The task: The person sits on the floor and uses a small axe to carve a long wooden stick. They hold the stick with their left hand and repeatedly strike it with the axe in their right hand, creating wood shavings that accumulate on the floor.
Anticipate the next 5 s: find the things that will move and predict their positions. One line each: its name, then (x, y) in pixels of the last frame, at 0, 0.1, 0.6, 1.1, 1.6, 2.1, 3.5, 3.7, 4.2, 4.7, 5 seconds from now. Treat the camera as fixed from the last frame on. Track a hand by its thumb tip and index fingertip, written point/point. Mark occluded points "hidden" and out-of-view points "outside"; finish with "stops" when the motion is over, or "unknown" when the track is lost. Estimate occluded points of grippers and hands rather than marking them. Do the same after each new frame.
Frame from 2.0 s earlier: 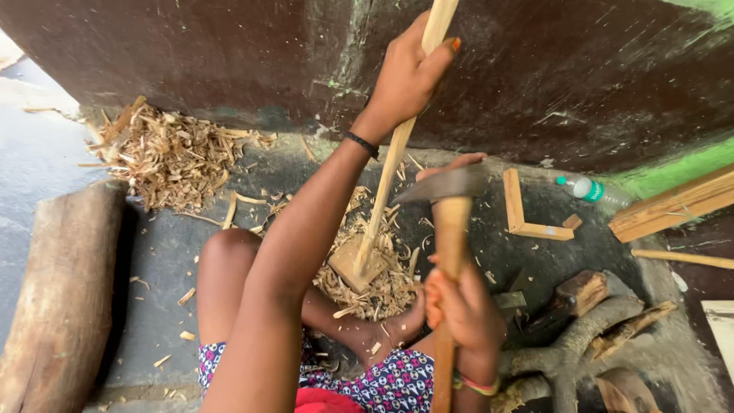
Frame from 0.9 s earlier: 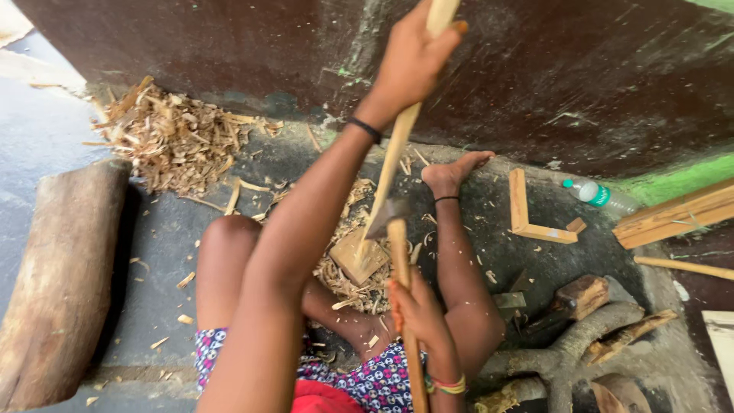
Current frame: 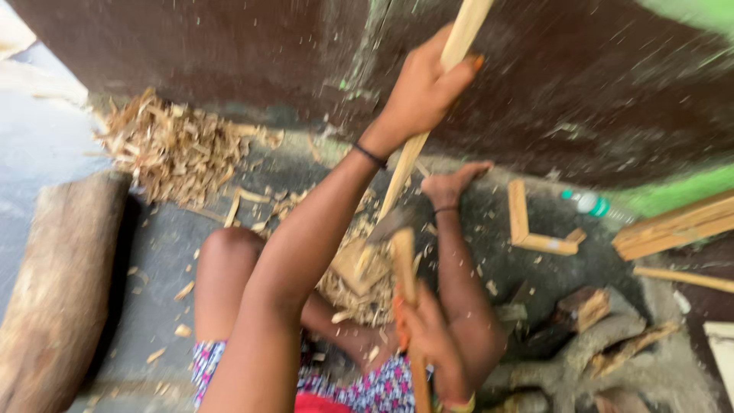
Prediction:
long pale wooden stick: (413, 147) (412, 152) (393, 132) (400, 137) (409, 145) (406, 139) (404, 132) (406, 132) (405, 137) (415, 148) (407, 140)
small axe with wooden handle: (406, 281) (442, 268) (391, 282) (477, 272) (482, 272) (395, 286) (401, 274) (426, 260) (404, 279) (528, 294) (402, 279)
left hand: (474, 60)/(472, 32) (478, 60)/(471, 48) (459, 36)/(450, 43) (467, 45)/(453, 53) (473, 63)/(466, 56) (469, 42)/(456, 50) (478, 30)/(465, 36) (476, 54)/(465, 55) (488, 58)/(478, 60) (491, 72)/(480, 70) (492, 65)/(482, 70)
right hand: (400, 286)/(400, 277) (429, 288)/(430, 273) (379, 295)/(378, 289) (453, 298)/(451, 278) (458, 304)/(456, 281) (388, 294)/(387, 284) (393, 291)/(395, 278) (416, 289)/(415, 281) (394, 292)/(395, 286) (491, 333)/(490, 304) (398, 316)/(395, 296)

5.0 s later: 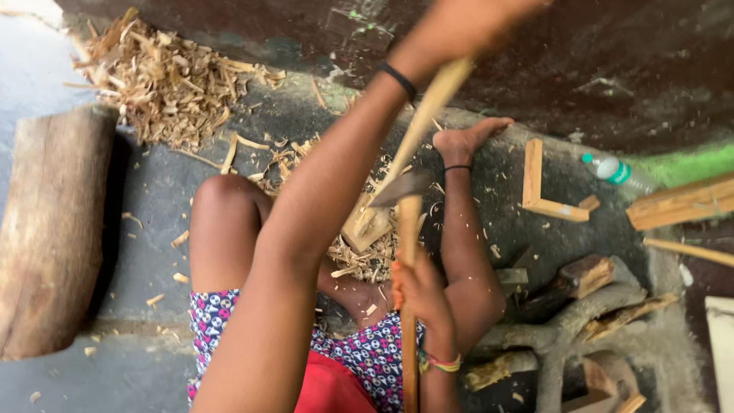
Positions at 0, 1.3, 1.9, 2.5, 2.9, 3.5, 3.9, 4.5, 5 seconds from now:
long pale wooden stick: (429, 109) (412, 128) (418, 103) (423, 110) (422, 108) (420, 106) (423, 113) (428, 111) (432, 106)
small axe with wooden handle: (407, 255) (391, 254) (392, 256) (527, 253) (402, 254) (472, 258) (472, 244) (404, 259) (486, 257)
left hand: (540, 26)/(526, 31) (494, 34)/(477, 44) outside/(482, 5) (516, 8)/outside (508, 5)/outside outside (514, 13)/outside (508, 15)/outside (535, 1)/outside
right hand: (400, 291)/(398, 271) (376, 246)/(378, 241) (376, 253)/(378, 251) (500, 278)/(488, 255) (392, 262)/(391, 262) (449, 277)/(436, 261) (449, 267)/(446, 250) (396, 244)/(396, 233) (460, 277)/(456, 256)

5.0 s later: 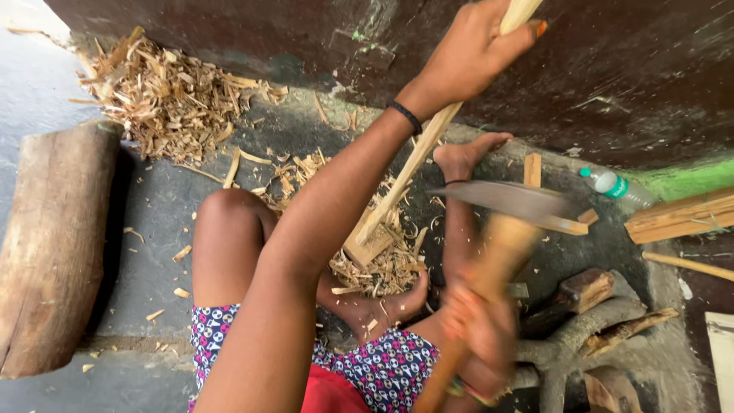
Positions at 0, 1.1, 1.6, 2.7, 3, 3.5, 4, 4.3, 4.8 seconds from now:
long pale wooden stick: (437, 126) (421, 128) (425, 130) (437, 133) (438, 128) (432, 126) (420, 132) (432, 136) (438, 130)
small axe with wooden handle: (491, 271) (430, 254) (413, 261) (448, 256) (524, 273) (456, 251) (407, 269) (472, 261) (425, 266)
left hand: (533, 32)/(524, 13) (492, 50)/(491, 24) (515, 43)/(498, 41) (528, 39)/(519, 23) (527, 35)/(527, 15) (520, 31)/(515, 14) (513, 26)/(504, 19) (533, 30)/(520, 9) (529, 30)/(517, 26)
right hand: (465, 291)/(462, 270) (416, 279)/(416, 264) (397, 275)/(397, 267) (431, 276)/(431, 261) (485, 305)/(483, 280) (437, 278)/(440, 263) (398, 279)/(398, 270) (454, 285)/(451, 267) (412, 275)/(412, 271)

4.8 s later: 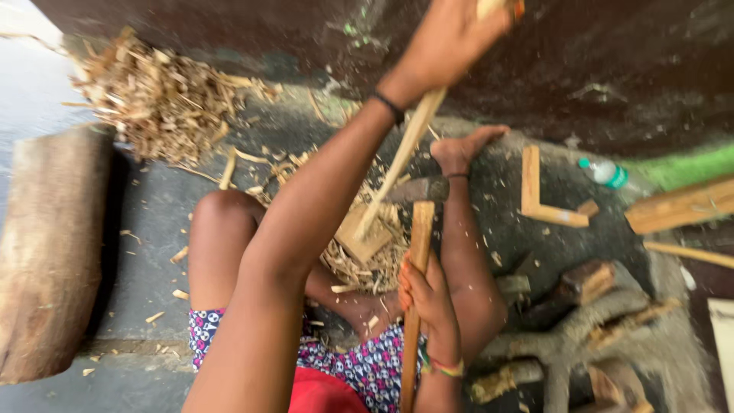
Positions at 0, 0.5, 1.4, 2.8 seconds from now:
long pale wooden stick: (422, 117) (427, 137) (414, 125) (406, 122)
small axe with wooden handle: (419, 255) (535, 275) (476, 267) (501, 261)
left hand: (508, 7)/(496, 3) (537, 41)/(535, 26) (501, 21)/(502, 5) (485, 17)/(483, 12)
right hand: (406, 265)/(406, 261) (495, 307)/(491, 280) (451, 288)/(452, 272) (465, 300)/(464, 280)

